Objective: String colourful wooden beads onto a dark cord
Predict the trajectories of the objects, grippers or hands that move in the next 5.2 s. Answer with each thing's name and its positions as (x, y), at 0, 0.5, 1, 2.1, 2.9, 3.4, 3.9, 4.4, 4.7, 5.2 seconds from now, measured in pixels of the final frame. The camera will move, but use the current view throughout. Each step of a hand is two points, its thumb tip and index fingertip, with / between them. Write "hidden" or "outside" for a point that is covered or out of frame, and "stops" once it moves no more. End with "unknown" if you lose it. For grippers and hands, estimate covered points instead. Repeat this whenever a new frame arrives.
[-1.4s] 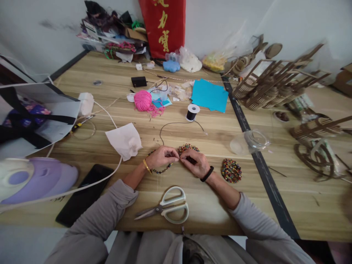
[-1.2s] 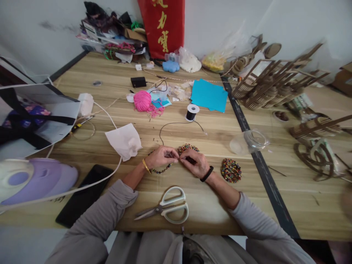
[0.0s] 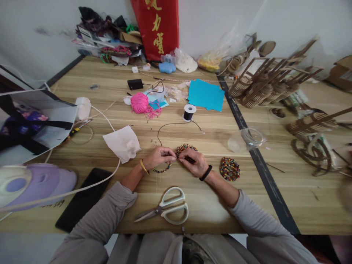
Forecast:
dark cord strung with colourful beads: (159, 172) (160, 172) (160, 172) (160, 172) (161, 172) (162, 172) (169, 168) (160, 173) stops
left hand: (177, 160)/(175, 160) (177, 160)/(176, 161) (177, 160)/(175, 162) (178, 161)/(176, 162) (178, 163)/(177, 162) (177, 161)/(176, 161) (170, 167)/(173, 168) (154, 151)/(155, 152) (157, 150)/(158, 151) (160, 151)/(160, 152)

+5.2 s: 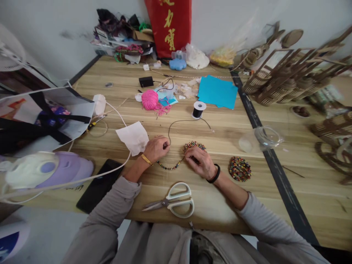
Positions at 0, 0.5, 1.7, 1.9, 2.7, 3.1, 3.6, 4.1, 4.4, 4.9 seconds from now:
left hand: (168, 146)/(168, 148) (177, 154)/(176, 153) (179, 155)/(177, 154) (179, 155)/(177, 154) (178, 151)/(176, 152) stops
right hand: (187, 159)/(186, 160) (181, 154)/(175, 151) (181, 147)/(183, 148) (180, 147)/(183, 148) (180, 148)/(183, 147) (179, 151)/(182, 147) (177, 152)/(178, 150) (177, 153)/(177, 152) stops

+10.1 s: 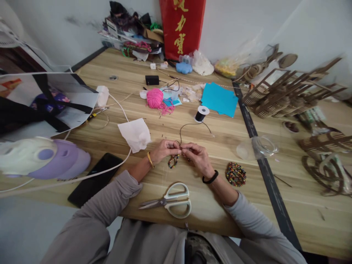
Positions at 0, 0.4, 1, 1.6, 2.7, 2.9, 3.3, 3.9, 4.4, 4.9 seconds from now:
left hand: (183, 153)/(178, 153) (183, 158)/(179, 156) (180, 161)/(181, 157) (175, 160)/(177, 159) stops
right hand: (182, 151)/(181, 148) (181, 155)/(180, 154) (182, 157)/(180, 159) (183, 155)/(181, 156) stops

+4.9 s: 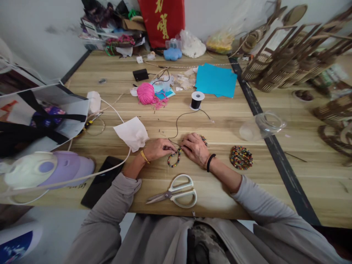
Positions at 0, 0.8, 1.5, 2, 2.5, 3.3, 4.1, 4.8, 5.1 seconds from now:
left hand: (174, 152)/(177, 152) (173, 155)/(172, 154) (172, 156)/(171, 154) (171, 157)/(170, 155) (171, 159)/(170, 156) (170, 161)/(170, 160) (167, 161)/(170, 164) (169, 163)/(171, 164) (170, 164)/(171, 165)

